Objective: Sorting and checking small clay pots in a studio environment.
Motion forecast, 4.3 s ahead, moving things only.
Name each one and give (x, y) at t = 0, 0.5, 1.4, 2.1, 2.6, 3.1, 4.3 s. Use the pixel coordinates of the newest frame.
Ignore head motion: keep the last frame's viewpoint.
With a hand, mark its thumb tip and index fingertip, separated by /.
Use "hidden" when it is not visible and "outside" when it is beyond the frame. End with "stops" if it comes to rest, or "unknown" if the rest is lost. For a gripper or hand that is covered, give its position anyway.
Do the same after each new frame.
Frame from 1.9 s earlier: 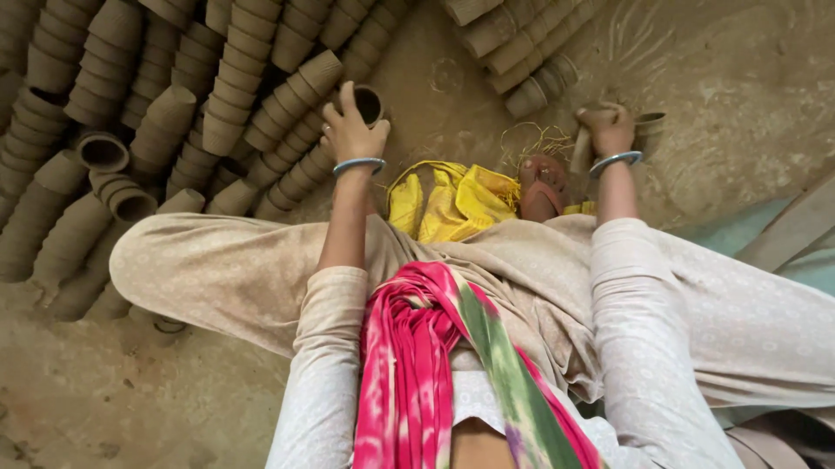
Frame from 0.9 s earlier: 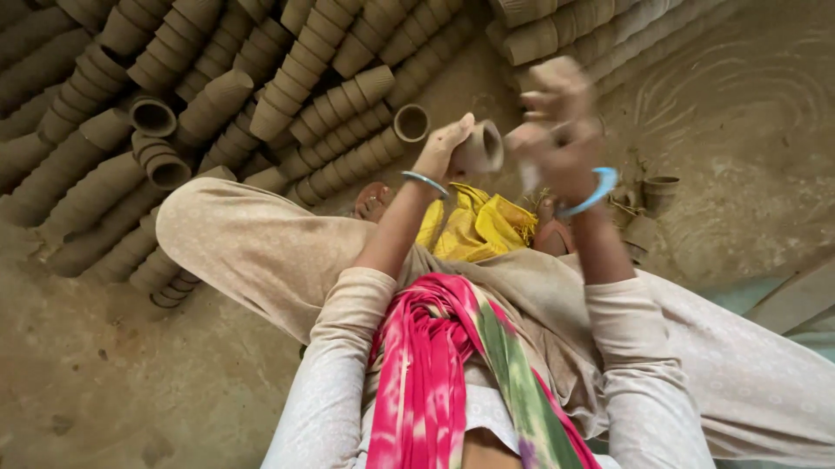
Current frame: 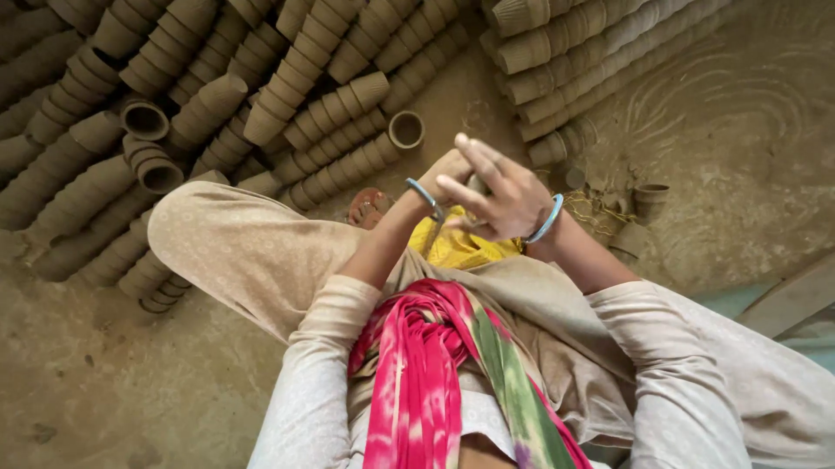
small clay cup: (475, 190) (485, 171) (469, 178) (477, 181) (464, 180) (485, 169) (471, 117)
piece of sandpaper: (510, 188) (494, 199) hidden hidden hidden (500, 186) (524, 166)
left hand: (494, 186)/(495, 171) (482, 140)/(477, 153) (479, 169)/(475, 172) (480, 144)/(493, 154) (482, 159)/(485, 170) (483, 143)/(490, 144) (433, 103)/(468, 99)
right hand: (446, 224)/(442, 174) (497, 147)/(504, 110) (456, 198)/(462, 157) (470, 201)/(486, 144) (449, 201)/(464, 151) (503, 137)/(495, 117) (527, 123)/(518, 100)

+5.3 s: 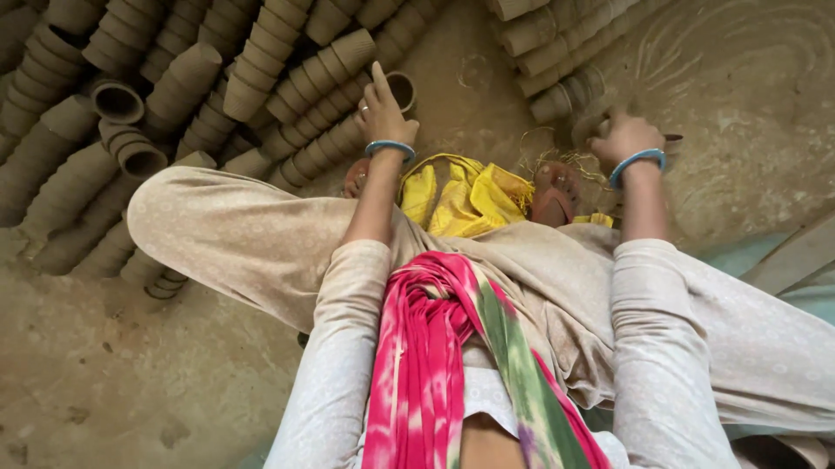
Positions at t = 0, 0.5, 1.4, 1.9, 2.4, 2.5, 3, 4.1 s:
small clay cup: (591, 125) (576, 153) stops
small clay cup: (398, 92) (386, 79) (480, 175) (469, 185) (473, 163) (474, 166) (466, 167) (532, 133)
piece of sandpaper: (669, 138) (617, 151) (491, 182) (488, 178) (485, 174) (484, 174) (481, 174) (528, 172)
left hand: (417, 126)/(373, 65) (413, 88)/(374, 63) (478, 142)/(475, 150) (487, 167)/(486, 153) (471, 129)/(478, 127) (473, 132)/(483, 139) (463, 131)/(452, 142) (489, 131)/(499, 96)
right hand: (590, 143)/(610, 118) (577, 148)/(597, 130) (486, 156)/(487, 113) (445, 218)/(440, 176) (492, 128)/(487, 91) (470, 168)/(487, 100) (492, 118)/(471, 96) (587, 79)/(527, 60)

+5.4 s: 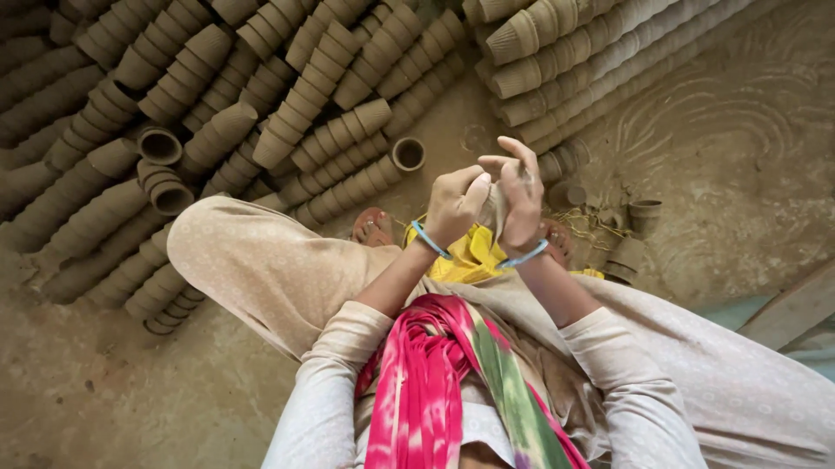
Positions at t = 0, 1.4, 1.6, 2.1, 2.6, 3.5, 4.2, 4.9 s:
small clay cup: (491, 202) (488, 207) (480, 193) (471, 193) (472, 191) (490, 194) (489, 189) (480, 191)
piece of sandpaper: (500, 208) (510, 170) (517, 183) (495, 204) (493, 211) (510, 191) (508, 193) (500, 205)
left hand: (484, 177)/(487, 184) (479, 175)/(491, 192) (464, 159)/(485, 178) (466, 160)/(486, 166) (463, 162)/(478, 178) (479, 166)/(483, 175) (484, 159)/(496, 179) (467, 159)/(481, 170)
right hand: (509, 163)/(508, 137) (519, 130)/(521, 116) (533, 133)/(523, 127) (474, 169)/(501, 114) (477, 169)/(494, 121) (504, 152)/(510, 117) (510, 145)/(530, 112) (485, 171)/(496, 123)

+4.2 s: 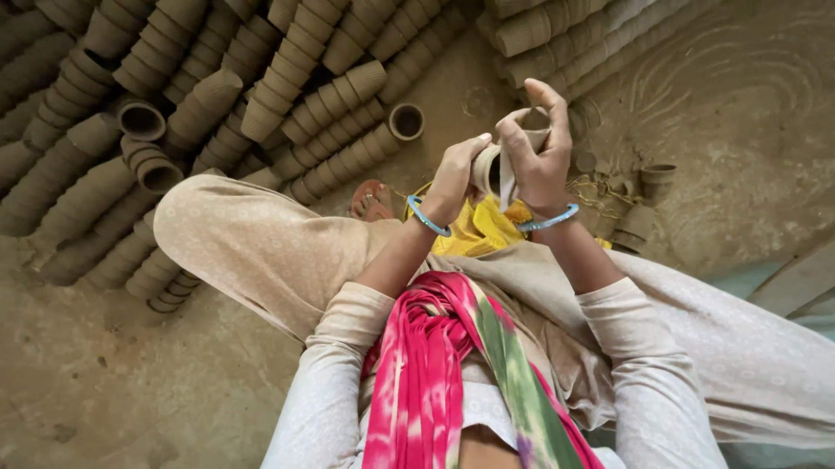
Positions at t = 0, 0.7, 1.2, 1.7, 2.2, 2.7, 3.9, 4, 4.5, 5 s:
small clay cup: (489, 171) (479, 173) (476, 174) (479, 170) (480, 174) (482, 177) (471, 149) (476, 123) (499, 127) (579, 123)
piece of sandpaper: (508, 176) (499, 189) (498, 190) (494, 193) (506, 185) (516, 172) (516, 176) (520, 178) (528, 173) (607, 150)
left hand: (484, 139)/(496, 159) (466, 139)/(481, 151) (462, 140)/(476, 155) (459, 137)/(464, 155) (466, 140)/(477, 154) (469, 139)/(484, 159) (450, 121)/(478, 132) (438, 113)/(466, 100) (486, 133)/(470, 101) (430, 131)/(398, 94)
right hand: (510, 125)/(532, 87) (482, 153)/(494, 101) (480, 152)/(489, 104) (472, 159)/(480, 107) (495, 141)/(505, 100) (513, 120)/(519, 92) (507, 132)/(507, 106) (504, 137)/(502, 102) (508, 137)/(511, 110) (579, 144)/(599, 110)

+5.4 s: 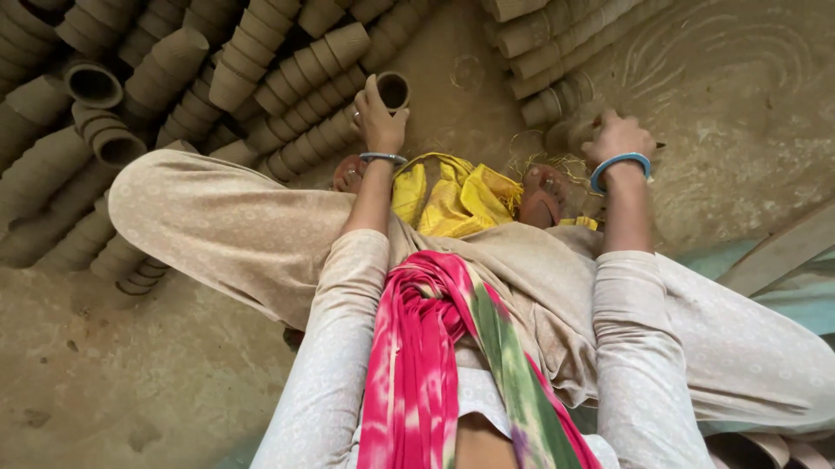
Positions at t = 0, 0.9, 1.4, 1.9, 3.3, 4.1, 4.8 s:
small clay cup: (390, 91) (440, 109) (468, 191) (478, 182) (466, 185) (481, 177) (487, 174)
piece of sandpaper: (656, 146) (653, 153) (587, 159) (502, 166) hidden (503, 152) (508, 126)
left hand: (405, 111)/(370, 73) (422, 80)/(437, 69) (481, 156)/(490, 137) (480, 142)/(480, 148) (486, 139)/(489, 142) (482, 143)/(481, 144) (476, 134)/(474, 154)
right hand: (588, 147)/(603, 121) (575, 133)/(599, 114) (440, 208)/(446, 142) (516, 109)/(489, 92) (444, 207)/(440, 146) (460, 154)/(477, 107) (491, 93)/(508, 56)

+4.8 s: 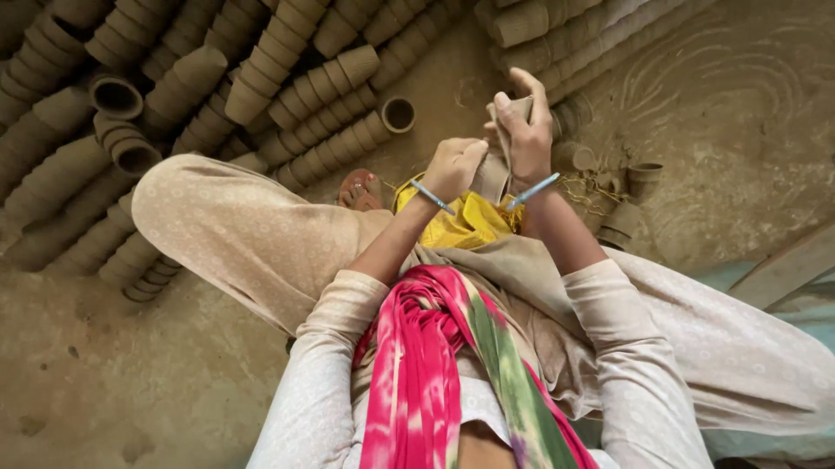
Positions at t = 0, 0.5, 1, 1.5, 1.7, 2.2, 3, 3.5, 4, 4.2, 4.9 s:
small clay cup: (489, 176) (478, 166) (488, 161) (479, 161) (476, 172) (483, 162) (490, 161) (480, 162) (469, 160) (471, 146) (481, 168)
piece of sandpaper: (509, 137) (508, 149) (506, 163) (492, 169) (495, 170) (499, 172) (507, 168) (497, 154) (522, 152) (535, 145) (514, 150)
left hand: (479, 147)/(477, 167) (475, 147)/(473, 157) (475, 134)/(474, 148) (469, 137)/(471, 150) (479, 156)/(480, 161) (479, 135)/(473, 142) (483, 129)/(481, 136) (471, 138)/(469, 154) (454, 125)/(471, 136) (458, 115)/(475, 141) (466, 131)/(483, 151)
right hand: (493, 106)/(509, 73) (457, 156)/(491, 89) (467, 164)/(490, 112) (475, 154)/(487, 100) (458, 193)/(467, 140) (503, 125)/(485, 109) (509, 115)/(488, 107) (489, 128)/(494, 103) (554, 98)/(528, 93) (534, 114)/(544, 69) (508, 114)/(517, 90)

